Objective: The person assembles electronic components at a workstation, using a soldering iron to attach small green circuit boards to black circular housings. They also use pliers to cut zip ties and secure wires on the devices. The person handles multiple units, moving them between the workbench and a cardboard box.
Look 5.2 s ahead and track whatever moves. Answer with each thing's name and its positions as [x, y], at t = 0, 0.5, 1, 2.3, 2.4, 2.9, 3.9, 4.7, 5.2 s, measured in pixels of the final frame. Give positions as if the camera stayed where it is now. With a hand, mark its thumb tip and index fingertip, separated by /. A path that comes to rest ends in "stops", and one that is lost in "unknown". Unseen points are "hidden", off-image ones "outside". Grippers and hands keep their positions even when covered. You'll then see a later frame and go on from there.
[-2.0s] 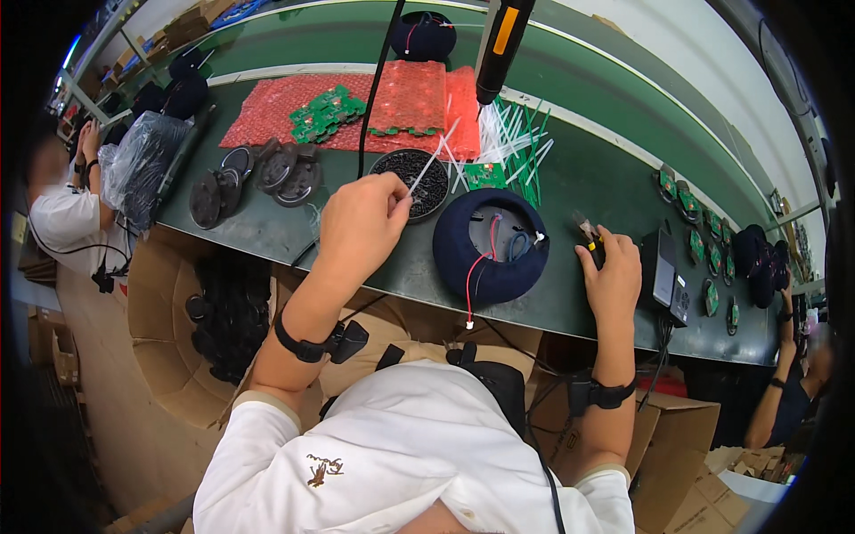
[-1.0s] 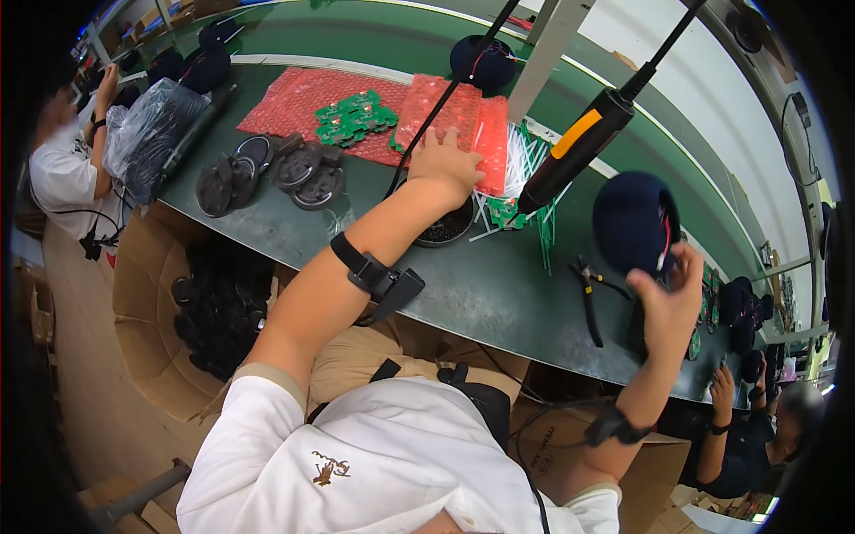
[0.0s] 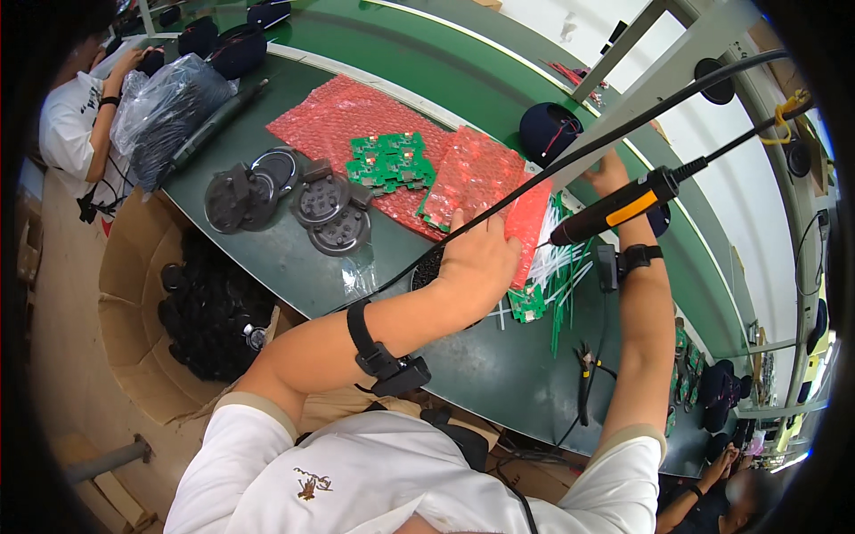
navy round housing with wires: [549, 132] [629, 179] [588, 408] [558, 390] [556, 387] [548, 378] [533, 376] [706, 433] [700, 412]
black and yellow cutting pliers: [589, 372] [589, 372] hidden [572, 422] [570, 420] [571, 420] [596, 389] stops
white zip tie tail: hidden hidden hidden [609, 415] [607, 417] [608, 416] [553, 280] hidden hidden
left hand: [506, 262]/[501, 248] [510, 246]/[509, 239] [562, 369]/[582, 355] [549, 415]/[580, 402] [549, 415]/[580, 401] [550, 415]/[581, 401] [553, 288]/[545, 277] [474, 383]/[503, 358] [466, 376]/[490, 362]
right hand: [585, 163]/[593, 140] [622, 198]/[644, 191] [571, 418]/[600, 404] [564, 429]/[584, 420] [561, 427]/[581, 416] [560, 426]/[579, 414] [560, 408]/[596, 387] [695, 435]/[705, 450] [690, 427]/[706, 429]

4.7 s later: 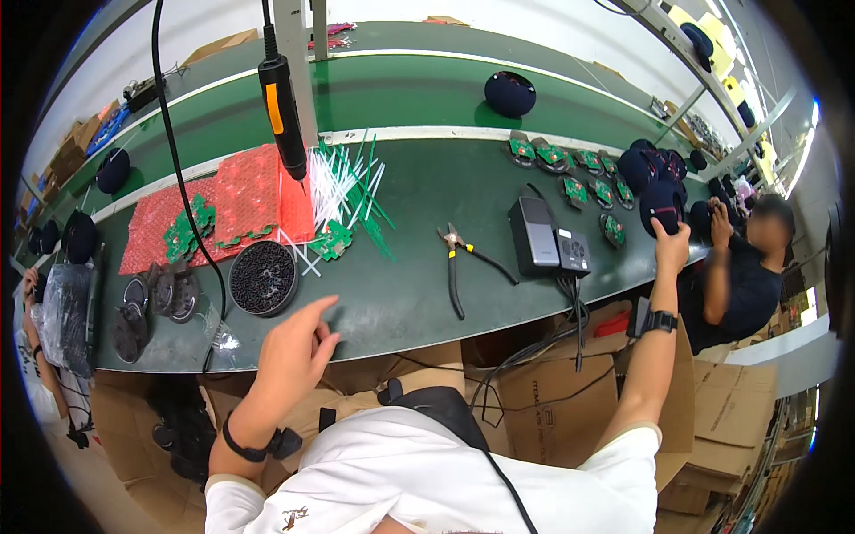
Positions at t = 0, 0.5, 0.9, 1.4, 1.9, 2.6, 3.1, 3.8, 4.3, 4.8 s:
green circuit board panel: [187, 227] [187, 227] [187, 227] [187, 227] [187, 227] [194, 212] [242, 299] [290, 315] [243, 320] [180, 234]
small green circuit board: hidden hidden hidden hidden hidden hidden hidden [319, 304] [330, 287] [361, 298]
left hand: [333, 337]/[333, 299] [331, 337]/[334, 311] [340, 335]/[341, 318] [281, 312]/[276, 308] [198, 247]/[181, 237] [184, 214]/[181, 209] [214, 283]/[218, 272] [294, 322]/[283, 301] [245, 316]/[248, 283] [168, 263]/[155, 245]
right hand: [653, 219]/[679, 223] [654, 218]/[672, 209] [647, 231]/[648, 224] [448, 278]/[453, 264] [423, 277]/[427, 274] [420, 279]/[425, 278] [339, 309]/[335, 277] [309, 308]/[312, 297] [344, 290]/[341, 279] [372, 297]/[373, 288]

